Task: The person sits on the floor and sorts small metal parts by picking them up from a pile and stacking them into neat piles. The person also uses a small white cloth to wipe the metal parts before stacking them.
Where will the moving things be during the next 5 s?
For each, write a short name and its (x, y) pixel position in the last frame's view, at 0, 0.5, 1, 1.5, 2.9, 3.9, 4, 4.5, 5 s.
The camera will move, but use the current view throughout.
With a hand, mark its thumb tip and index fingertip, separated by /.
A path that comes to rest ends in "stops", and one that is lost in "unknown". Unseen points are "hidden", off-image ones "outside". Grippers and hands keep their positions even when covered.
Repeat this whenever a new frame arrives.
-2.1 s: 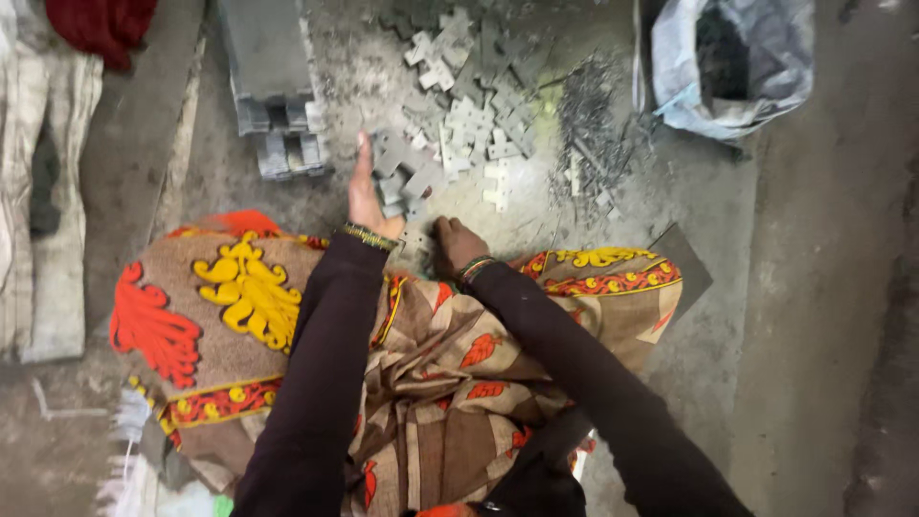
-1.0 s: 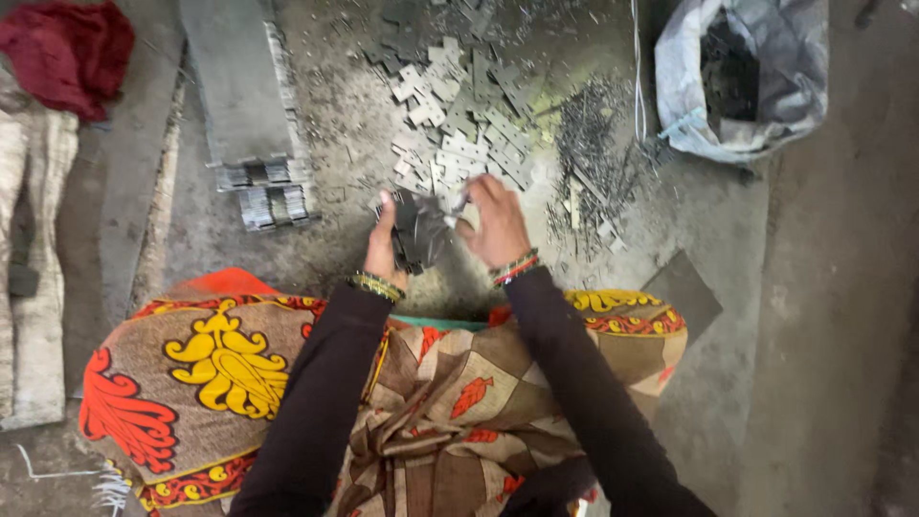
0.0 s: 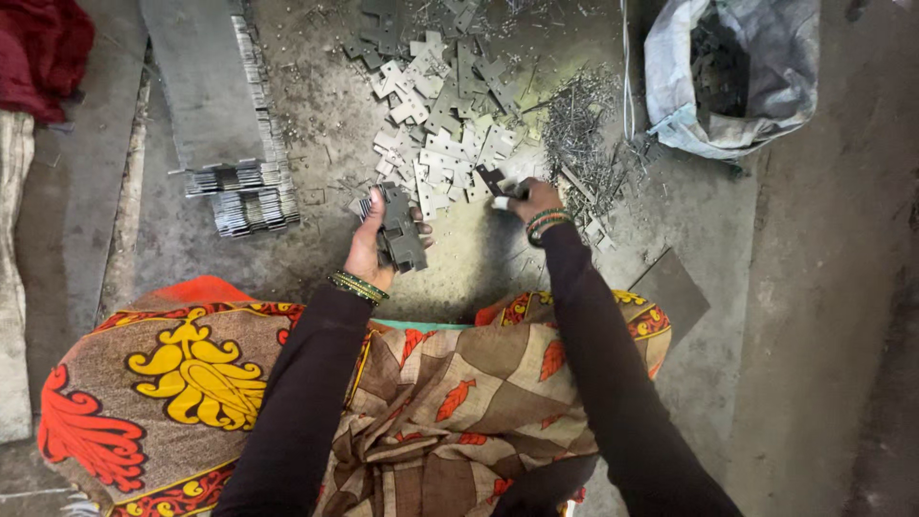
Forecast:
stack of notched metal plates: (395, 227) (393, 229) (382, 228) (385, 230) (371, 226) (373, 225) (374, 227) (379, 225) (365, 221)
notched metal plate: hidden hidden hidden hidden hidden hidden hidden (468, 187) (420, 197)
left hand: (373, 196)/(408, 201) (398, 207)/(405, 209) (381, 202)/(393, 206) (391, 209)/(395, 209) (364, 204)/(379, 198) (365, 201)/(385, 199) (366, 202)/(385, 200) (355, 203)/(392, 199) (355, 203)/(372, 196)
right hand: (508, 198)/(524, 183) (510, 186)/(500, 145) (502, 227)/(486, 192) (490, 241)/(496, 210) (443, 242)/(434, 199) (483, 215)/(493, 190) (474, 220)/(487, 194) (467, 212)/(475, 173) (447, 198)/(449, 192)

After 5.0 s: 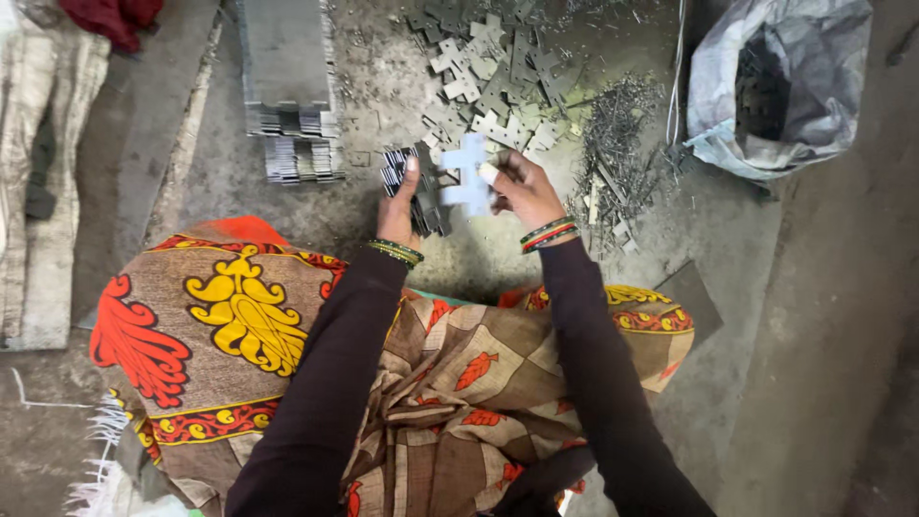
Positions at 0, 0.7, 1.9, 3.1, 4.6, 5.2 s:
stack of notched metal plates: (416, 187) (412, 180) (392, 170) (420, 191) stops
notched metal plate: (467, 174) (437, 143) hidden hidden hidden hidden
notched metal plate: hidden hidden hidden hidden (542, 168) (514, 158)
left hand: (412, 166)/(425, 163) (374, 158)/(419, 150) (370, 156)/(399, 136) (421, 163)/(427, 157) (427, 166)/(433, 161) (427, 169)/(438, 166)
right hand: (494, 177)/(495, 173) (462, 186)/(469, 154) (459, 213)/(441, 181) (533, 165)/(529, 140) (541, 180)/(545, 161) (519, 181)/(526, 168)

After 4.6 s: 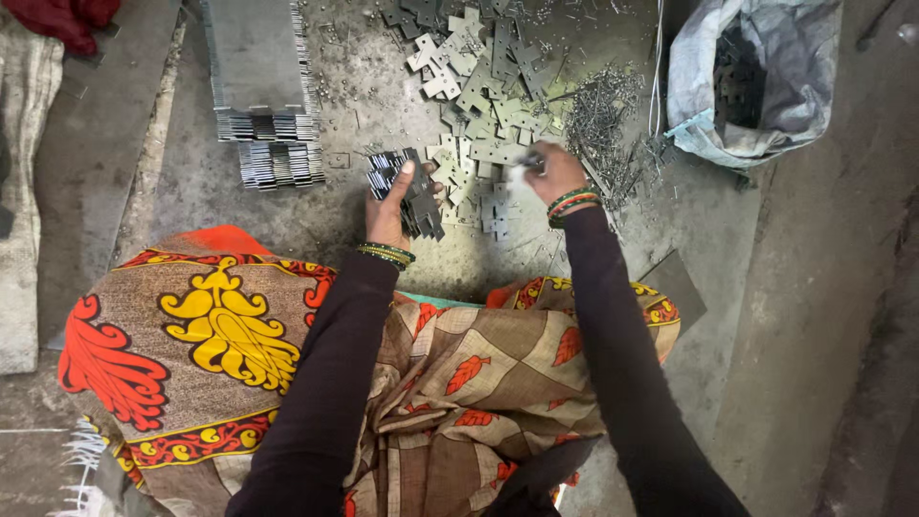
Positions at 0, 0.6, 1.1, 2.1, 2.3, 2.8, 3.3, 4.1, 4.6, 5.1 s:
stack of notched metal plates: (406, 191) (409, 190) (413, 197) (409, 192) (411, 195) (416, 195) (414, 196) (419, 190) (432, 208) (437, 209)
notched metal plate: (528, 162) (499, 152) hidden hidden hidden hidden hidden hidden hidden hidden
notched metal plate: hidden hidden hidden (471, 177) (470, 153) hidden hidden hidden hidden hidden
notched metal plate: hidden hidden hidden hidden hidden hidden hidden (478, 160) (467, 181) (456, 193)
left hand: (410, 166)/(416, 159) (410, 169)/(422, 165) (409, 171)/(431, 163) (388, 167)/(428, 161) (387, 165)/(423, 157) (393, 167)/(426, 160) (375, 165)/(419, 155) (399, 166)/(431, 166) (440, 188)/(443, 183) (398, 170)/(444, 169)
right hand: (528, 174)/(532, 154) (505, 176)/(512, 162) (525, 184)/(532, 176) (480, 191)/(485, 172) (479, 174)/(484, 149) (507, 207)/(512, 185) (486, 177)/(503, 170) (493, 178)/(470, 144) (483, 161)/(482, 144) (507, 206)/(503, 166)

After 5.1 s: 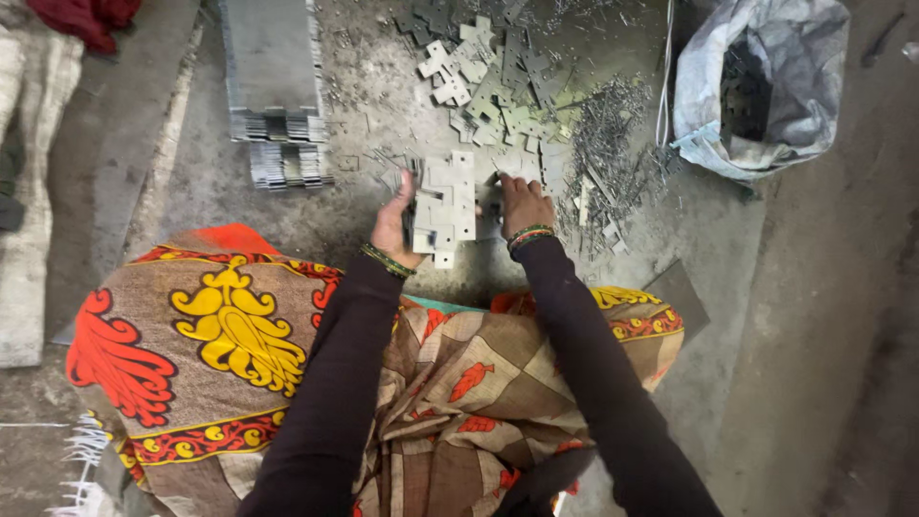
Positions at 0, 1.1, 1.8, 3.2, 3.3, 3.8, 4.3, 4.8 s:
stack of notched metal plates: (438, 210) (409, 188) (406, 187) (449, 220) (444, 217) (438, 213) (443, 190) (348, 15)
left hand: (400, 170)/(445, 171) (361, 164)/(400, 145) (363, 171)/(403, 150) (441, 245)/(425, 190) (440, 246)/(424, 186) (430, 238)/(418, 188) (430, 236)/(410, 166) (334, 90)/outside
right hand: (506, 209)/(503, 169) (445, 239)/(455, 224) (482, 258)/(484, 244) (454, 248)/(488, 192) (441, 247)/(477, 193) (441, 244)/(466, 185) (441, 224)/(463, 158) (349, 82)/outside

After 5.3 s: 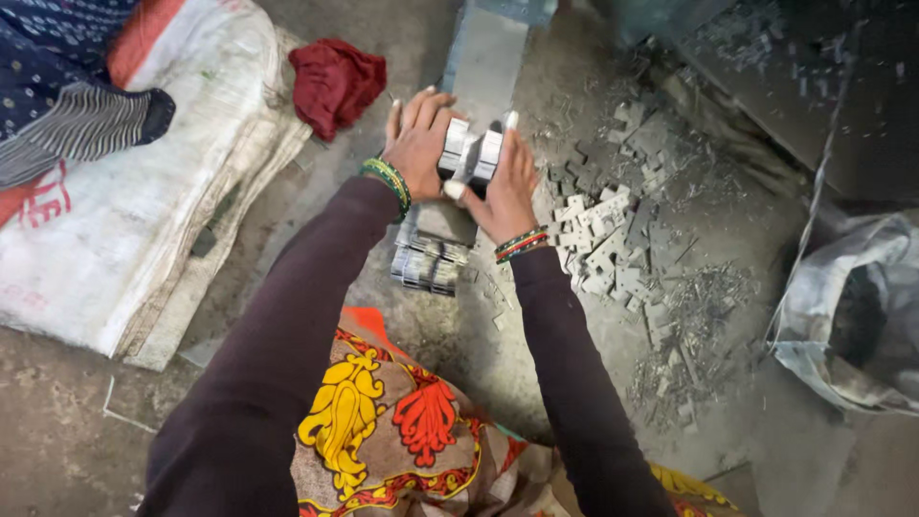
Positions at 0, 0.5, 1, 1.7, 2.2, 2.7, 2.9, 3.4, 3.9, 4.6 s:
small dark metal plate: hidden hidden hidden hidden hidden hidden hidden (438, 154) (359, 135) hidden
left hand: (459, 191)/(459, 111) (435, 186)/(455, 122) (437, 189)/(457, 156) (440, 204)/(467, 171) (449, 175)/(462, 179) (448, 164)/(463, 161) (449, 165)/(459, 151) (451, 163)/(436, 149) (381, 144)/(370, 132) (466, 206)/(456, 123)
right hand: (458, 186)/(513, 123) (465, 191)/(506, 118) (467, 196)/(506, 121) (470, 211)/(511, 121) (471, 211)/(510, 120) (470, 211)/(512, 117) (472, 210)/(512, 118) (470, 209)/(512, 118) (467, 202)/(507, 117) (469, 192)/(525, 134)

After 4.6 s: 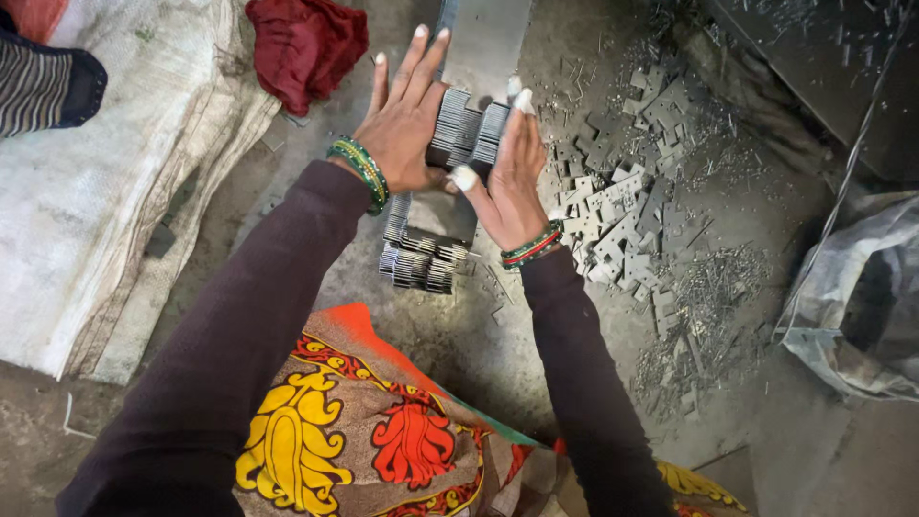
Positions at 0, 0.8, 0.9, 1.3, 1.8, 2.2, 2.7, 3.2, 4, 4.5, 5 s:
stack of notched metal plates: (470, 134) outside hidden hidden hidden hidden hidden hidden hidden hidden hidden
small dark metal plate: hidden hidden hidden (322, 249) (314, 237) (298, 234) (508, 337) (516, 325) (516, 319) hidden hidden
notched metal plate: hidden hidden hidden hidden hidden hidden hidden hidden (664, 287) (522, 325) (519, 309)
left hand: (454, 193)/(441, 92) (469, 179)/(432, 56) (451, 171)/(417, 62) (298, 273)/(316, 224) (308, 260)/(325, 214) (289, 250)/(283, 228) (545, 347)/(533, 329) (534, 346)/(535, 323) (546, 319)/(545, 320) (532, 324)/(531, 311) (489, 275)/(514, 286)
right hand: (457, 177)/(524, 108) outside (534, 8)/outside (624, 150)/(662, 128) (661, 111)/(702, 80) (617, 172)/(642, 128) (591, 317)/(585, 288) (846, 358)/(828, 354) (696, 313)/(700, 300) (609, 342)/(626, 323) (573, 286)/(575, 273)

